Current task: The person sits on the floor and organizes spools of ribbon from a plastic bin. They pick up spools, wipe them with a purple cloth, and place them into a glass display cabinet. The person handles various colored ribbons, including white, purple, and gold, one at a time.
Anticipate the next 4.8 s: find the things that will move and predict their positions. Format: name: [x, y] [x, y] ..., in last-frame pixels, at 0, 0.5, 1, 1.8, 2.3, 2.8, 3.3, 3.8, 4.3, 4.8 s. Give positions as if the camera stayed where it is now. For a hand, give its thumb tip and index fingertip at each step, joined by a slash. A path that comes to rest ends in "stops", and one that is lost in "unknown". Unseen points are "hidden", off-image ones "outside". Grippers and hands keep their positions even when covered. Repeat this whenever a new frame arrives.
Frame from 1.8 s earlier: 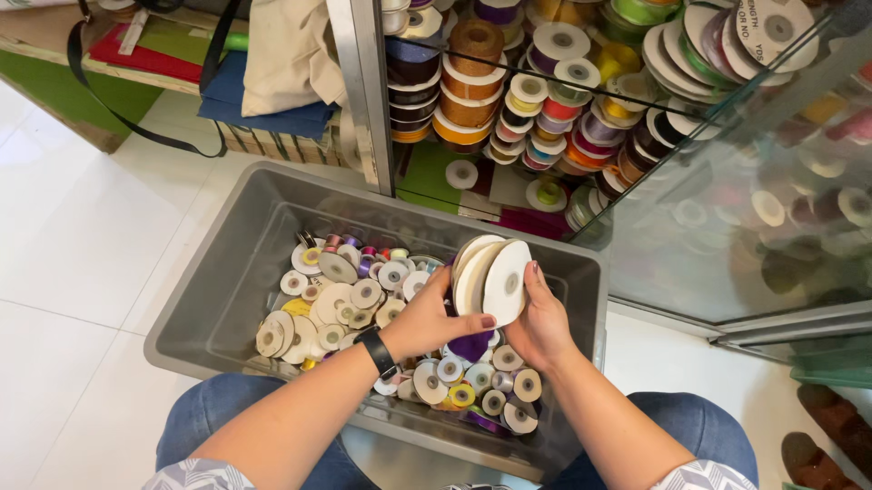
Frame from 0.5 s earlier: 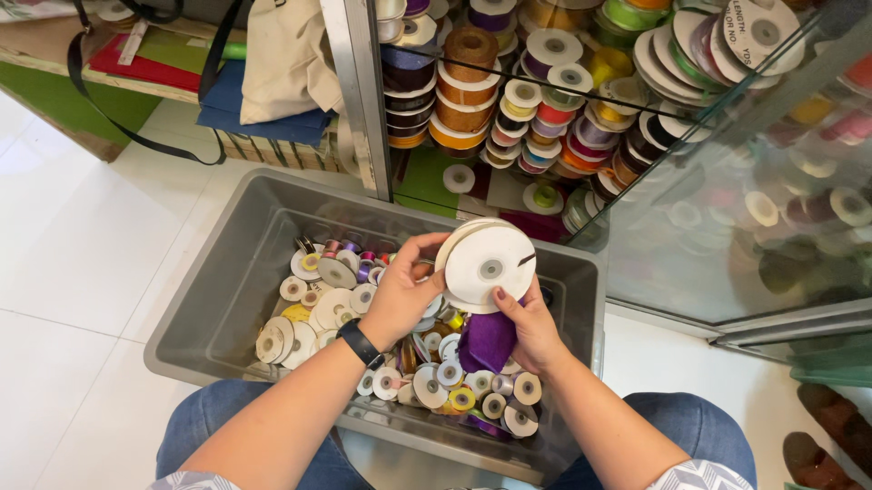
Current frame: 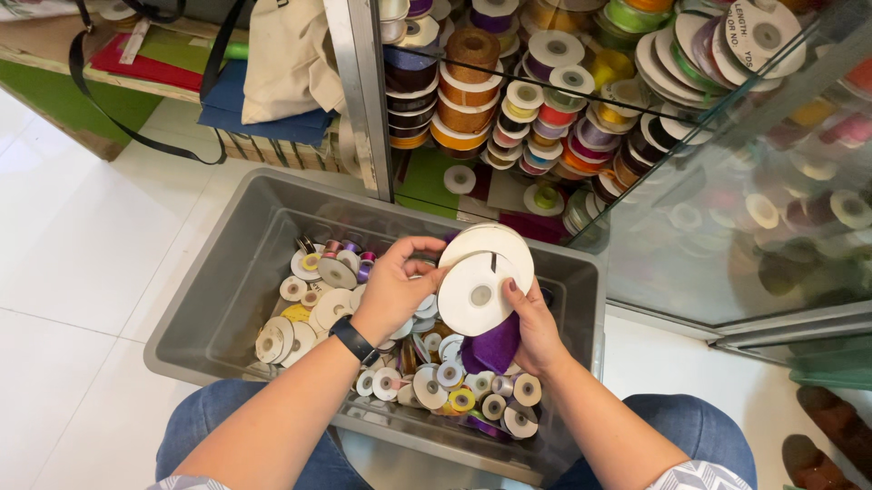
stack of large white ribbon spools: [484, 279] [481, 279] [481, 276] [470, 260] [478, 267] [474, 281] [469, 237] outside [730, 0] [748, 18]
purple cloth: [496, 343] [492, 343] [491, 344] [496, 341] [493, 337] [497, 342] [522, 318] [536, 310] [537, 319] [530, 315]
left hand: [451, 278]/[441, 249] [441, 269]/[437, 260] [444, 275]/[442, 263] [402, 251]/[402, 229] [428, 265]/[429, 239] [488, 306]/[448, 254] [493, 239]/[453, 204] outside unknown
right hand: [509, 285]/[504, 270] [507, 284]/[502, 272] [509, 279]/[501, 271] [522, 270]/[503, 266] [518, 274]/[514, 259] [507, 280]/[510, 263] [549, 274]/[551, 250] [578, 266]/[565, 248] [571, 265]/[551, 246] [564, 266]/[547, 248]

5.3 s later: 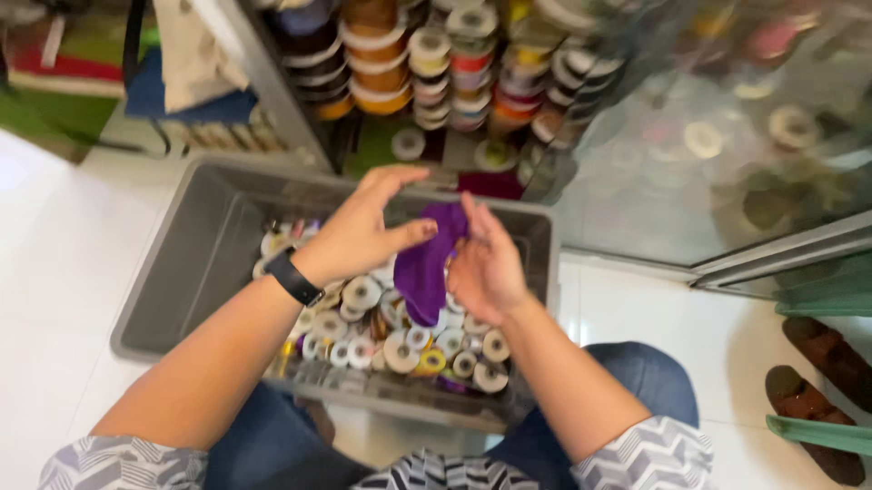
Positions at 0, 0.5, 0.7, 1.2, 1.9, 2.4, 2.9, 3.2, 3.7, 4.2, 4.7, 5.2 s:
purple cloth: [428, 259] [331, 223] [244, 229] [263, 226] [301, 231] [329, 248] [355, 261] [343, 259] [366, 284] [361, 256] [341, 256] [326, 267]
small white spool of purple ribbon: hidden [418, 285] [418, 285] [424, 284] [405, 229] [413, 233] [396, 245] [389, 263] [400, 251] [397, 258] [370, 55] hidden
left hand: [432, 229]/[425, 173] [343, 246]/[331, 234] [259, 215]/[253, 193] [253, 193]/[266, 190] [303, 194]/[289, 198] [338, 225]/[333, 213] [401, 286]/[405, 258] [365, 256]/[362, 224] [379, 275]/[393, 253] [373, 251]/[368, 216] [375, 264]/[388, 239] [369, 278]/[386, 252]
right hand: [484, 211]/[457, 197] [458, 238]/[440, 231] [437, 264]/[437, 257] [426, 307]/[424, 287] [409, 249]/[409, 230] [425, 257]/[435, 235] [431, 258]/[421, 235] [404, 273]/[406, 242] [415, 255]/[411, 243] [416, 250]/[408, 236] [408, 67]/[422, 29] outside

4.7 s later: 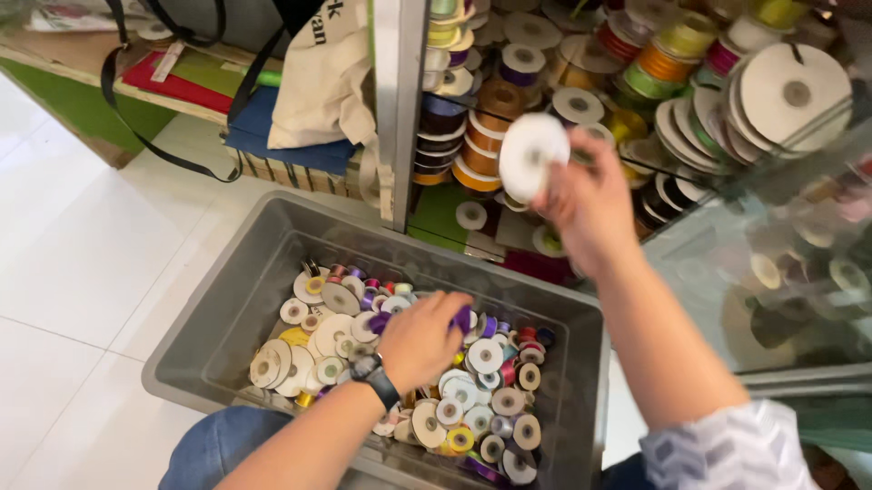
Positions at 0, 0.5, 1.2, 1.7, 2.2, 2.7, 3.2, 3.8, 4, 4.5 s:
purple cloth: [422, 321] [411, 331] [379, 297] [371, 303] [374, 307] [452, 306] [479, 328] [459, 309] [466, 334] [467, 331]
small white spool of pink ribbon: [485, 355] [485, 355] [485, 355] [477, 357] [469, 354] [506, 309] [483, 311] [475, 318] [481, 309] [479, 309]
left hand: [457, 336]/[471, 312] [457, 351]/[474, 326] [420, 296]/[429, 279] [421, 308]/[425, 291] [424, 313]/[430, 294] [487, 334]/[496, 306] [484, 347]/[506, 324] [463, 325]/[480, 299] [481, 345]/[508, 330] [476, 343]/[503, 330]
right hand: [553, 171]/[567, 141] outside [539, 246]/[540, 205] [464, 351]/[473, 335] [466, 362]/[475, 357] [504, 346]/[522, 294] [510, 339]/[501, 304] [488, 353]/[497, 301] [495, 351]/[507, 304] [494, 349]/[505, 300]

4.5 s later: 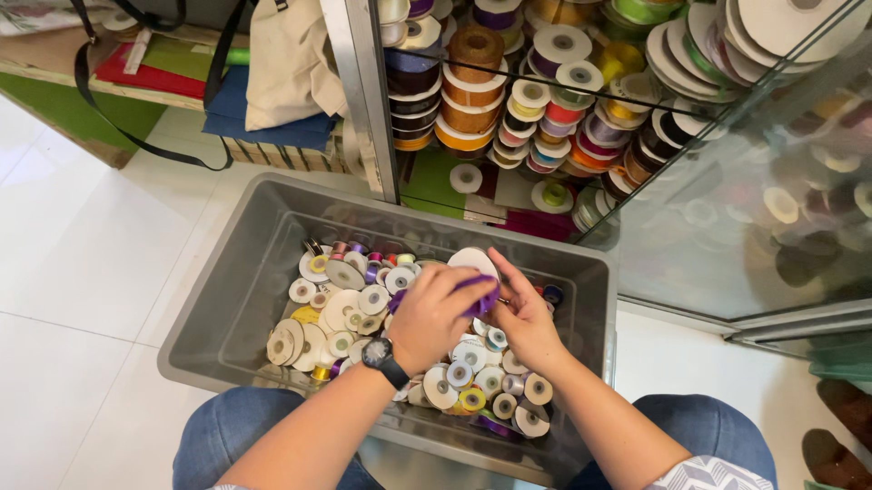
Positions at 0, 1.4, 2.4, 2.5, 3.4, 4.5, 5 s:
purple cloth: [456, 294] [441, 303] [459, 335] [457, 347] [488, 382] [480, 412] [479, 406]
small white spool of pink ribbon: [471, 271] [482, 287] [492, 280] [501, 260] hidden [567, 287] hidden
left hand: [467, 305]/[493, 290] [481, 323]/[519, 299] [471, 287]/[467, 281] [478, 273]/[477, 255] [544, 132]/[546, 130] [550, 298]/[547, 293] outside
right hand: [489, 309]/[497, 260] [518, 279]/[464, 282] [442, 361]/[436, 329] [452, 370]/[447, 307] [511, 394]/[465, 369] [507, 419]/[483, 405] [510, 416]/[486, 400]

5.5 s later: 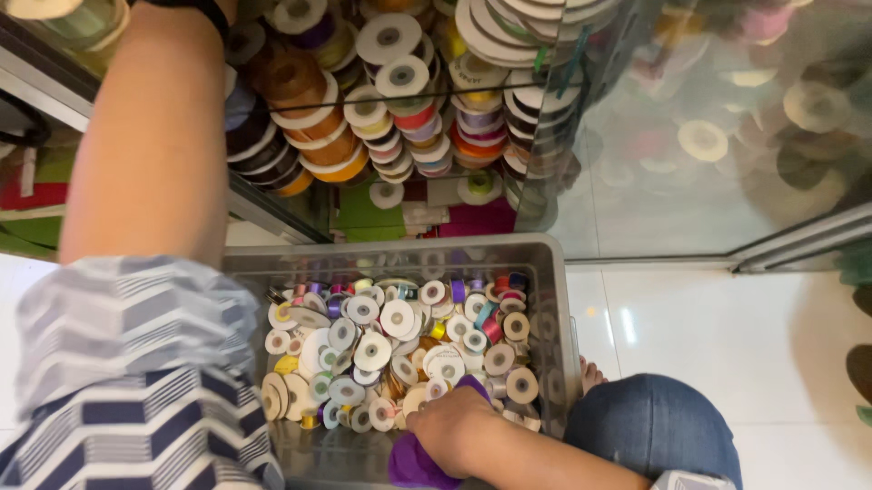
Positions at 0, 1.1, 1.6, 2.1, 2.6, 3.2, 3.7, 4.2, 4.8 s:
purple cloth: [422, 449] [433, 470] [437, 469] [440, 454] [412, 424] [394, 329] [396, 301] [396, 302] [376, 343]
large white ribbon spool: hidden hidden hidden hidden [400, 296] [366, 306] [380, 343] [381, 333] [343, 309]
right hand: [441, 452]/[426, 441] [451, 476]/[448, 478] [457, 477]/[451, 476] [444, 464]/[446, 465] [423, 431]/[423, 400] [415, 273]/[367, 317] [397, 298]/[365, 317] [410, 291]/[379, 324] [371, 370]/[355, 370]

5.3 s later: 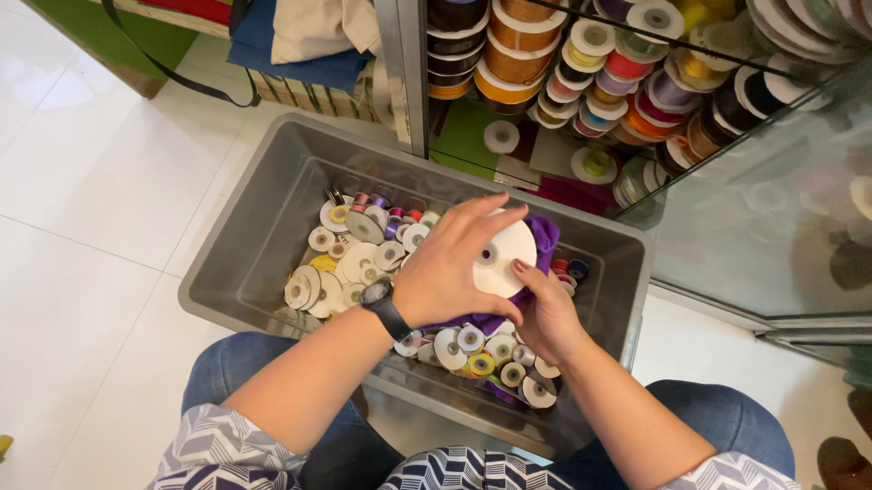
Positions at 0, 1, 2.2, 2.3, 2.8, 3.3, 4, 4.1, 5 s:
purple cloth: [529, 265] [497, 255] [527, 244] [513, 256] [519, 254] [514, 274] [489, 249] [493, 244] [521, 259]
large white ribbon spool: [496, 255] [478, 213] hidden hidden [462, 199] [512, 235] [512, 228] [515, 221] [513, 243]
left hand: [523, 325]/[521, 211] [448, 210]/[487, 229] [481, 216]/[507, 229] [476, 222]/[504, 235] [433, 176]/[466, 194] [519, 240]/[532, 244] [474, 220]/[507, 225] [474, 218]/[510, 224] [500, 242]/[516, 236]
right hand: [526, 266]/[497, 262] [472, 309]/[478, 248] [493, 289]/[517, 226] [483, 299]/[505, 235] [528, 298]/[520, 301] [530, 255]/[542, 269] [468, 301]/[482, 247] [480, 287]/[490, 240] [538, 245]/[570, 200]

